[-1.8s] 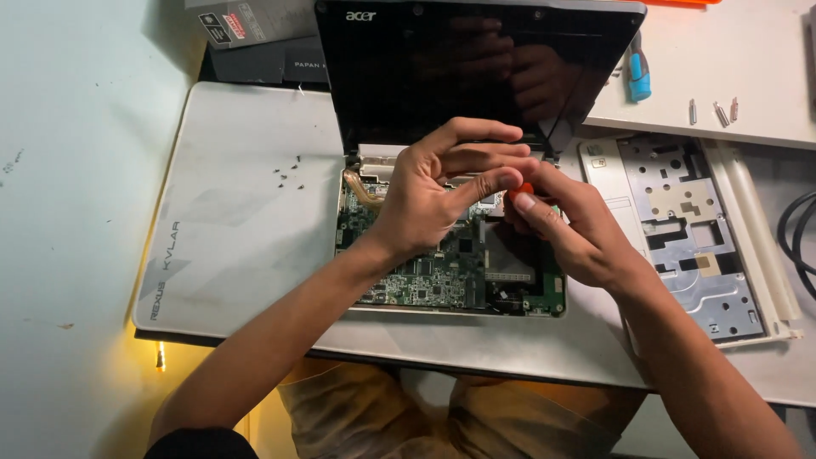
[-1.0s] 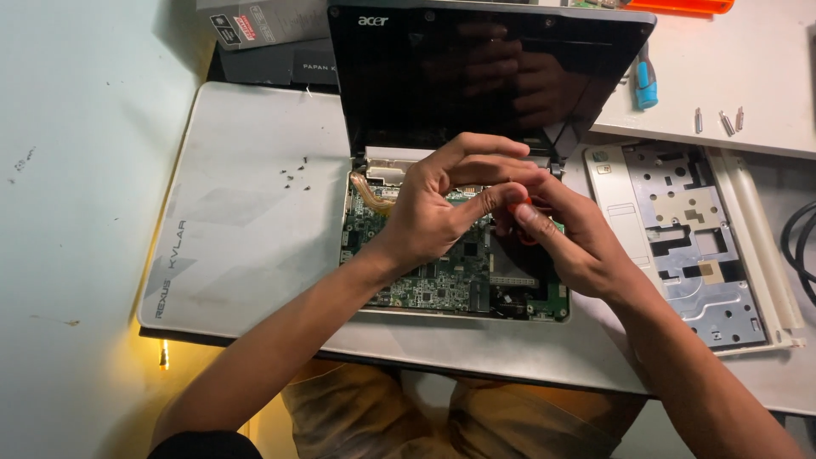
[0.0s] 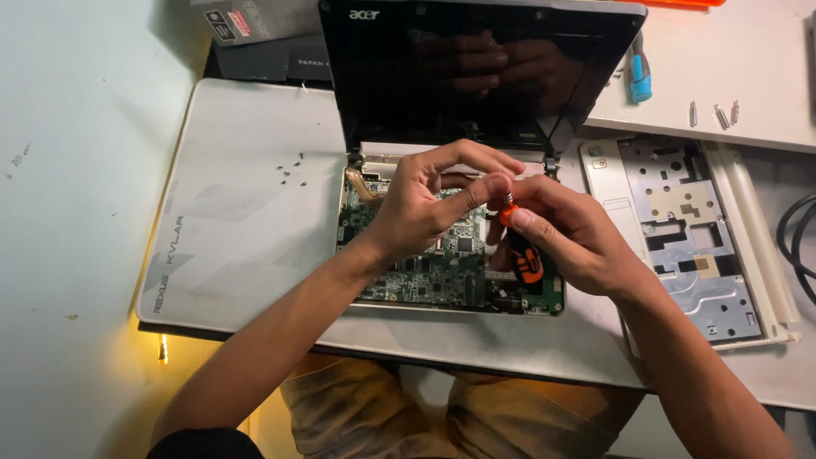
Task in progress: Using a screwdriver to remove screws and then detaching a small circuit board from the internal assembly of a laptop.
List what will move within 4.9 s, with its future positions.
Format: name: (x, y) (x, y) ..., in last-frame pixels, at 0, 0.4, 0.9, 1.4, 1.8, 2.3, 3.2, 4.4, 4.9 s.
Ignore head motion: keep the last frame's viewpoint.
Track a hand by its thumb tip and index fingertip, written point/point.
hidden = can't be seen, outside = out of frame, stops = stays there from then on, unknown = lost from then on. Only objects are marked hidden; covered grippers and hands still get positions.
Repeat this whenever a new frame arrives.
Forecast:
orange and black screwdriver: (516, 233) (564, 174) (647, 124) (623, 142) (605, 152) (606, 153) (587, 197) (591, 214) (560, 243)
small green L-shaped circuit board: (552, 283) (552, 283) (552, 283) (552, 283) (552, 283) (552, 283) (549, 243) (548, 249) (503, 232)
left hand: (513, 181)/(519, 174) (492, 169)/(485, 167) (568, 317)/(524, 278) (564, 256)/(527, 259) (536, 253)/(525, 252) (521, 233)/(550, 205) (525, 232)/(515, 221) (532, 298)/(537, 292) (522, 282)/(515, 277)
right hand: (509, 217)/(482, 213) (557, 196)/(562, 164) (662, 120)/(649, 120) (634, 134)/(625, 137) (607, 145)/(605, 148) (605, 145)/(605, 149) (529, 211)/(525, 196) (542, 236)/(549, 228) (517, 272)/(514, 250)

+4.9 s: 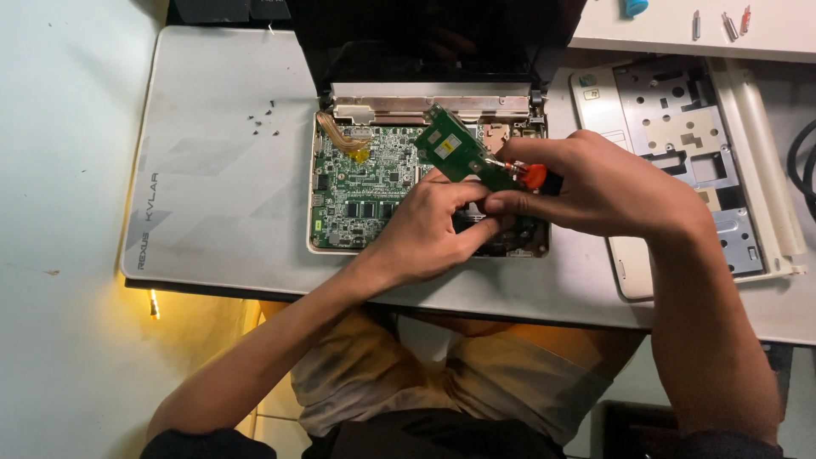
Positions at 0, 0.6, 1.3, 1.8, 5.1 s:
orange and black screwdriver: (543, 180) (574, 211) (554, 202) (558, 203) hidden
small green L-shaped circuit board: (482, 171) (498, 200) (510, 270) (509, 266) (213, 190)
left hand: (505, 225)/(498, 221) (503, 223)/(500, 207) (497, 232)/(492, 227) (504, 230)/(499, 219) (415, 149)/(412, 155)
right hand: (497, 214)/(496, 191) (531, 237)/(512, 209) (502, 202)/(506, 219) (508, 195)/(508, 213) (580, 412)/(604, 439)

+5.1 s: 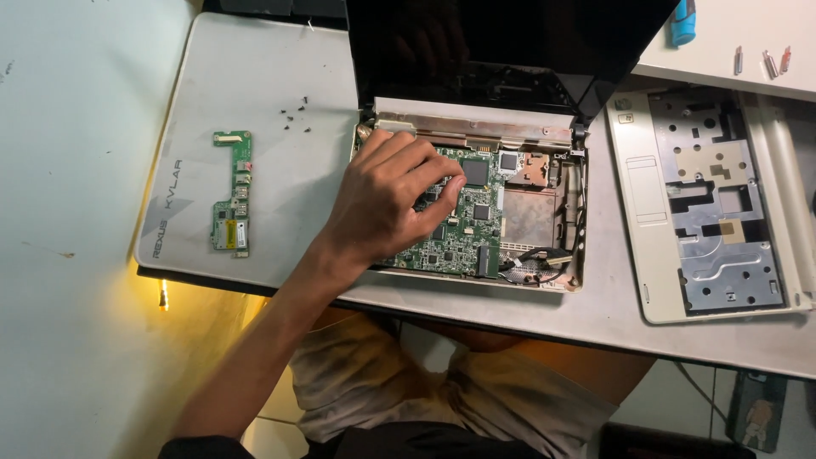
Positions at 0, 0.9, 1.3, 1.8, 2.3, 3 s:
orange and black screwdriver: hidden (574, 153) (576, 154) (571, 152) (564, 145) (548, 115)
left hand: (459, 175)/(454, 180) (517, 139)/(519, 139) (519, 138)/(518, 138) (519, 138)/(517, 139) (519, 139)/(518, 138) (532, 152)/(530, 143)
right hand: (602, 451)/outside (560, 171)/(558, 151) (559, 172)/(562, 149) (558, 165)/(562, 143) (551, 153)/(576, 158) (505, 111)/(570, 129)

